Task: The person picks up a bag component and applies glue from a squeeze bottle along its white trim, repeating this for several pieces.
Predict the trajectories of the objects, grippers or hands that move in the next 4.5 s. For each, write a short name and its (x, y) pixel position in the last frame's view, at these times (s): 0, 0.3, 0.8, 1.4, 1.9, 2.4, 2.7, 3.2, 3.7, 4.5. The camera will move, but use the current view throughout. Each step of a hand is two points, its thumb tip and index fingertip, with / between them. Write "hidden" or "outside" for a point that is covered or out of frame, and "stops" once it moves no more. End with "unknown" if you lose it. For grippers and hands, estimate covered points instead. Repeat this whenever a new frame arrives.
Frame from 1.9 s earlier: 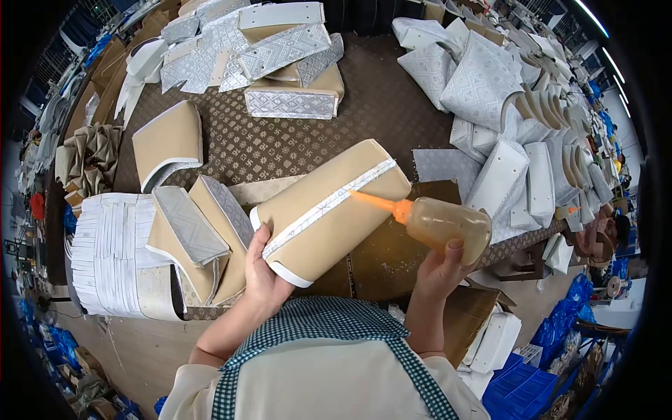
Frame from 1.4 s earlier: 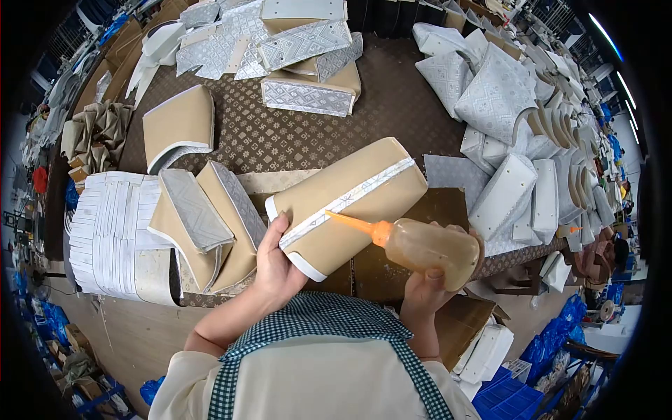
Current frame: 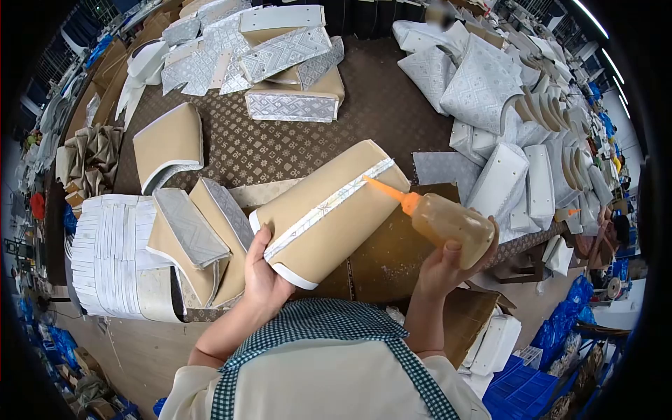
glue squeeze bottle with orange nozzle: (447, 226) (442, 229) (453, 221) (455, 209) (450, 195) (432, 175) (450, 194) (483, 244) (518, 277) (498, 300)
beige bag shell with white trim: (329, 213) (325, 214) (350, 207) (157, 108) (168, 150) stops
beige bag shell with white trim: (294, 100) (294, 100) (294, 100) (294, 100) (295, 98) (301, 149) (307, 196) (308, 215) (308, 202) (288, 209)
left hand: (263, 227)/(291, 217) (260, 227)/(289, 216) (277, 219)/(300, 213) (135, 125)/(139, 121) (296, 109)/(291, 83) (293, 166)/(296, 160) (353, 181)/(352, 159) (363, 205)/(354, 184) (336, 185)/(356, 158) (292, 237)/(282, 242)
right hand: (458, 249)/(495, 223) (450, 249)/(488, 220) (460, 236)/(489, 220) (469, 227)/(480, 210) (460, 205)/(470, 193) (445, 180)/(458, 170) (466, 201)/(474, 189) (489, 255)/(501, 244) (524, 292)/(533, 273) (506, 318)/(519, 294)

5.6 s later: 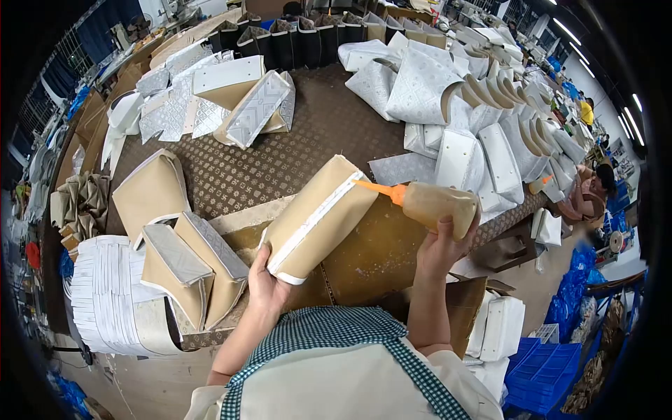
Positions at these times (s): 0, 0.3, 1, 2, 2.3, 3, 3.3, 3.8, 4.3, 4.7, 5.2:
glue squeeze bottle with orange nozzle: (437, 207) (421, 193) (407, 188) (379, 207) (379, 207) (393, 198) (363, 216) (401, 180) (401, 173) (410, 183) (405, 193)
beige bag shell with white trim: (318, 218) (315, 213) (311, 204) (311, 196) (312, 195) (310, 196) (311, 195) (310, 196) (307, 198) (257, 180) (261, 192)
left hand: (261, 244)/(279, 233) (256, 239)/(276, 229) (257, 231)/(276, 221) (256, 220)/(277, 210) (255, 220)/(277, 210) (255, 221)/(277, 211) (254, 221)/(278, 212) (252, 222)/(274, 211) (248, 224)/(272, 214) (245, 192)/(248, 182) (290, 229)/(289, 229)
right hand: (447, 216)/(471, 196) (429, 198)/(457, 184) (414, 194)/(443, 176) (389, 214)/(420, 183) (383, 218)/(420, 186) (395, 211)/(435, 184) (371, 226)/(410, 189) (406, 187)/(439, 168) (406, 178)/(436, 161) (424, 188)/(440, 169) (419, 200)/(432, 179)

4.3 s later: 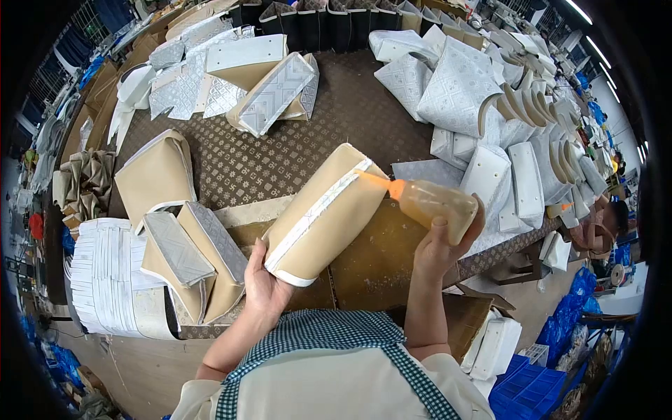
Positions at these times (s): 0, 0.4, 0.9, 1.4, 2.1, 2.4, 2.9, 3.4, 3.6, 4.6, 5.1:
glue squeeze bottle with orange nozzle: (436, 207) (444, 219) (436, 228) (462, 242) (437, 232) (452, 210) (447, 211) (437, 217) (422, 233) (403, 257) (405, 260)
beige bag shell with white trim: (324, 214) (270, 186) (274, 188) (294, 164) (329, 219) (329, 220) (328, 219) (327, 217) (327, 217) (335, 213) (334, 212)
left hand: (255, 239)/(283, 228) (253, 203)/(258, 187) (301, 234)/(300, 231) (242, 164)/(261, 158) (264, 243)/(287, 231) (261, 241)/(286, 231) unknown
right hand: (442, 217)/(476, 197) (460, 234)/(478, 206) (451, 243)/(466, 215) (479, 262)/(493, 228) (445, 246)/(482, 217) (458, 220)/(490, 205) (454, 222)/(481, 203) (446, 232)/(474, 209) (430, 246)/(458, 216) (410, 280)/(448, 235) (414, 280)/(451, 233)

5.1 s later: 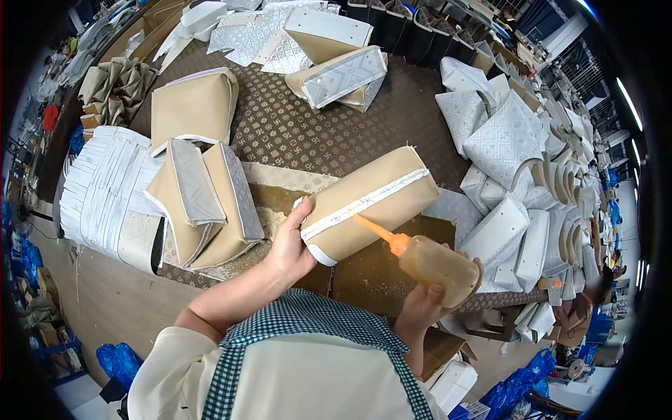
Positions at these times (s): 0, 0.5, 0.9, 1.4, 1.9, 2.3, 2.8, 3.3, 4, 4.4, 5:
glue squeeze bottle with orange nozzle: (437, 269) (463, 261) (454, 245) (457, 224) (441, 191) (450, 216) (471, 249) (476, 251) (475, 216) (475, 215) (458, 220)
beige bag shell with white trim: (368, 205) (329, 154) (182, 90) (192, 108) stops
beige bag shell with white trim: (338, 77) (338, 77) (338, 77) (340, 78) (326, 147) (329, 157) (362, 174) (359, 194) (354, 191) (357, 189) (356, 183)
left hand: (306, 200)/(331, 198) (279, 116)/(295, 118) (207, 126)/(189, 117) (315, 92)/(297, 71) (321, 171)/(314, 156) (295, 190)/(284, 188) (384, 143)/(374, 143) (295, 190)/(313, 187) (297, 191)/(315, 189) (298, 189)/(316, 186) (300, 184)/(320, 182)
right hand: (445, 287)/(479, 259) (475, 275)/(495, 252) (467, 262)/(485, 240) (472, 232)/(477, 221) (456, 195)/(463, 187) (467, 226)/(471, 211) (489, 269)/(495, 242) (492, 269)/(501, 246) (479, 224)/(505, 222) (479, 221)/(503, 222) (464, 231)/(487, 223)

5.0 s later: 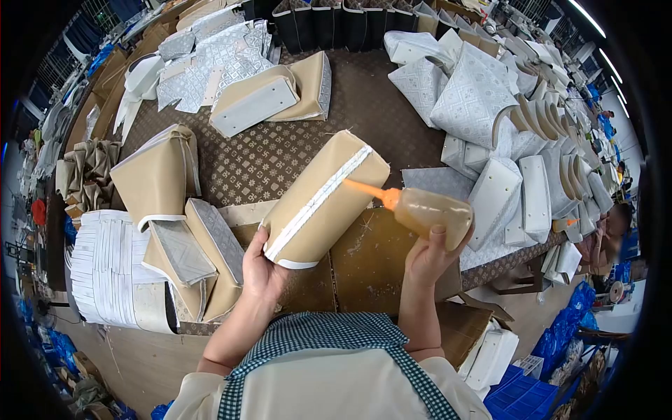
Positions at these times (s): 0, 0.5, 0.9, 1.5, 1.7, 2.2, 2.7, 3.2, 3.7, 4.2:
glue squeeze bottle with orange nozzle: (430, 215) (427, 210) (421, 217) (392, 249) (414, 236) (413, 230) (440, 191) (437, 186) (433, 213) (444, 224)
beige bag shell with white trim: (324, 199) (325, 200) (326, 198) (326, 197) (326, 197) (324, 198) (325, 199) (324, 196) (273, 164) (279, 153)
left hand: (260, 227)/(280, 218) (262, 228)/(282, 217) (263, 227)/(283, 217) (263, 225)/(284, 216) (263, 225)/(284, 216) (263, 225)/(284, 216) (261, 227)/(281, 217) (261, 226)/(281, 215) (262, 195)/(267, 188) (259, 165)/(266, 162)
right hand: (438, 228)/(466, 206) (434, 223)/(463, 204) (426, 232)/(456, 205) (403, 265)/(443, 222) (415, 258)/(461, 221) (414, 250)/(461, 214) (442, 203)/(482, 190) (439, 198)/(478, 186) (445, 225)/(468, 200) (458, 239)/(474, 210)

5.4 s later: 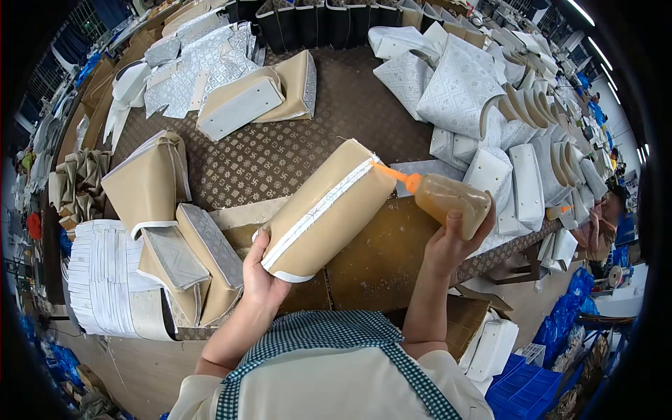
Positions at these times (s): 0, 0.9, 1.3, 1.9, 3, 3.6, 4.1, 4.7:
glue squeeze bottle with orange nozzle: (450, 203) (433, 224) (405, 246) (404, 255) (418, 234) (441, 221) (423, 200) (417, 173)
beige bag shell with white trim: (327, 210) (329, 209) (330, 208) (330, 208) (322, 210) (329, 206) (223, 168) (226, 168)
left hand: (259, 231)/(285, 221) (261, 233)/(282, 222) (262, 232)/(284, 222) (262, 233)/(282, 221) (257, 232)/(278, 222) (264, 198)/(280, 194) (213, 210)/(210, 209) (266, 88)/(266, 78)
right hand: (457, 213)/(490, 198) (440, 244)/(475, 210) (415, 268)/(453, 220) (403, 280)/(454, 233) (420, 255)/(468, 218) (451, 237)/(476, 205) (439, 212)/(456, 185) (427, 175)/(436, 164)

